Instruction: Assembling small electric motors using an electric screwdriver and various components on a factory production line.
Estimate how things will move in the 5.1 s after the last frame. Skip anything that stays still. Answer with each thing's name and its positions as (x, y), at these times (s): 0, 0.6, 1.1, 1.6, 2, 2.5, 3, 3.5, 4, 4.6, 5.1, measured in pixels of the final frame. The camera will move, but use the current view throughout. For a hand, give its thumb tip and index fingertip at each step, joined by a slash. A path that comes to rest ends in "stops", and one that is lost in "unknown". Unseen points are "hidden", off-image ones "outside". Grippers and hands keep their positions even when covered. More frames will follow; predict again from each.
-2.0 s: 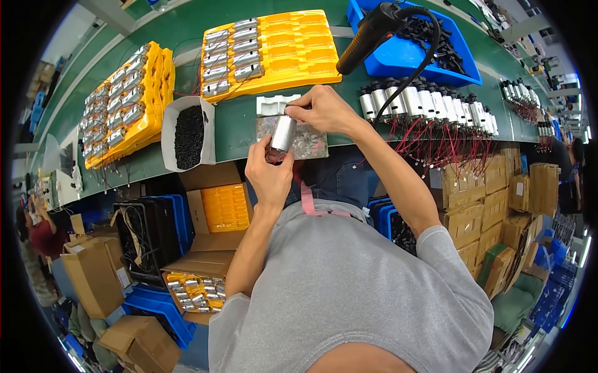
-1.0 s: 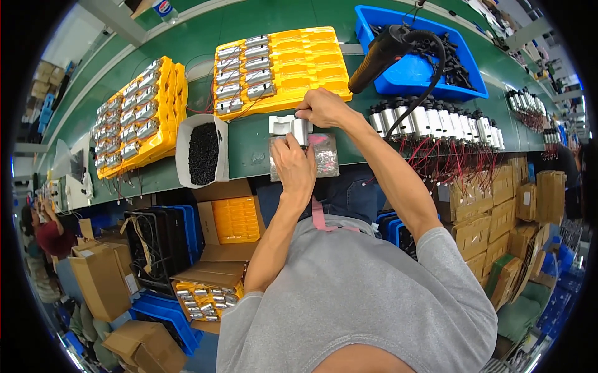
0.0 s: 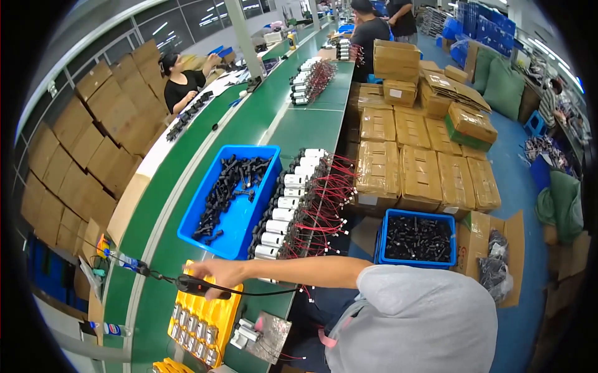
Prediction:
silver cylindrical motor with black end piece: (248, 333) (248, 333) hidden hidden hidden (244, 330) (241, 331) (242, 331) (242, 328) (235, 338) (279, 205)
black electric screwdriver: (203, 287) (226, 299) (240, 316) (238, 324) (205, 316) (186, 318) (190, 318) (187, 327) (185, 313) (205, 277) (205, 277)
left hand: outside/(217, 372) outside (262, 331)/(255, 329) (266, 335)/(259, 333) (246, 332)/(236, 324) (244, 327)/(231, 323) (247, 326)/(233, 324) (248, 326)/(235, 323) (246, 324)/(232, 327) (244, 339)/(223, 330) (286, 201)/(270, 203)
right hand: (206, 294)/(181, 261) (228, 314)/(218, 304) (240, 337)/(223, 326) (238, 339)/(229, 329) (203, 344)/(193, 332) (190, 339)/(183, 329) (194, 336)/(183, 326) (197, 341)/(188, 333) (190, 333)/(181, 322) (241, 245)/(235, 234) (309, 222)/(311, 193)

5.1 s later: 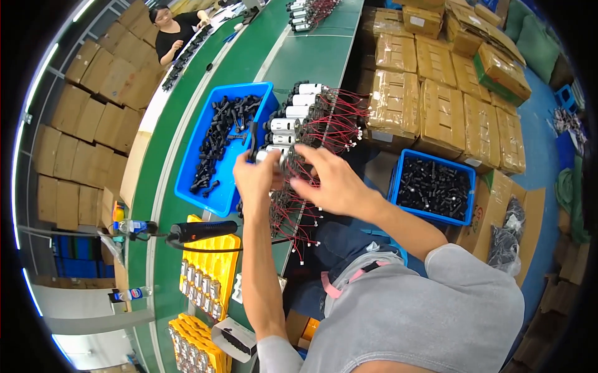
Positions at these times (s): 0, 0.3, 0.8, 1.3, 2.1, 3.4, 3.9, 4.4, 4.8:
silver cylindrical motor with black end piece: (268, 156) (275, 138) (272, 142) (278, 141) hidden hidden hidden hidden hidden
stack of silver motors with red wires: (292, 149) (292, 149) (292, 149) (292, 149) (289, 158) (319, 65) (335, 26) (343, 5) outside
left hand: (276, 151)/(261, 152) (277, 131)/(274, 143) (256, 132)/(259, 148) (240, 204)/(224, 200) (278, 241)/(256, 231) (316, 127)/(296, 127) (329, 69)/(323, 72) (342, 37)/(337, 40) (350, 23)/(336, 25)
right hand: (300, 179)/(301, 144) (286, 157)/(285, 132) (279, 149)/(279, 136) (320, 130)/(321, 111) (315, 140)/(328, 111) (376, 62)/(389, 53) (378, 200)/(388, 184) (353, 213)/(362, 200) (355, 214)/(364, 202)

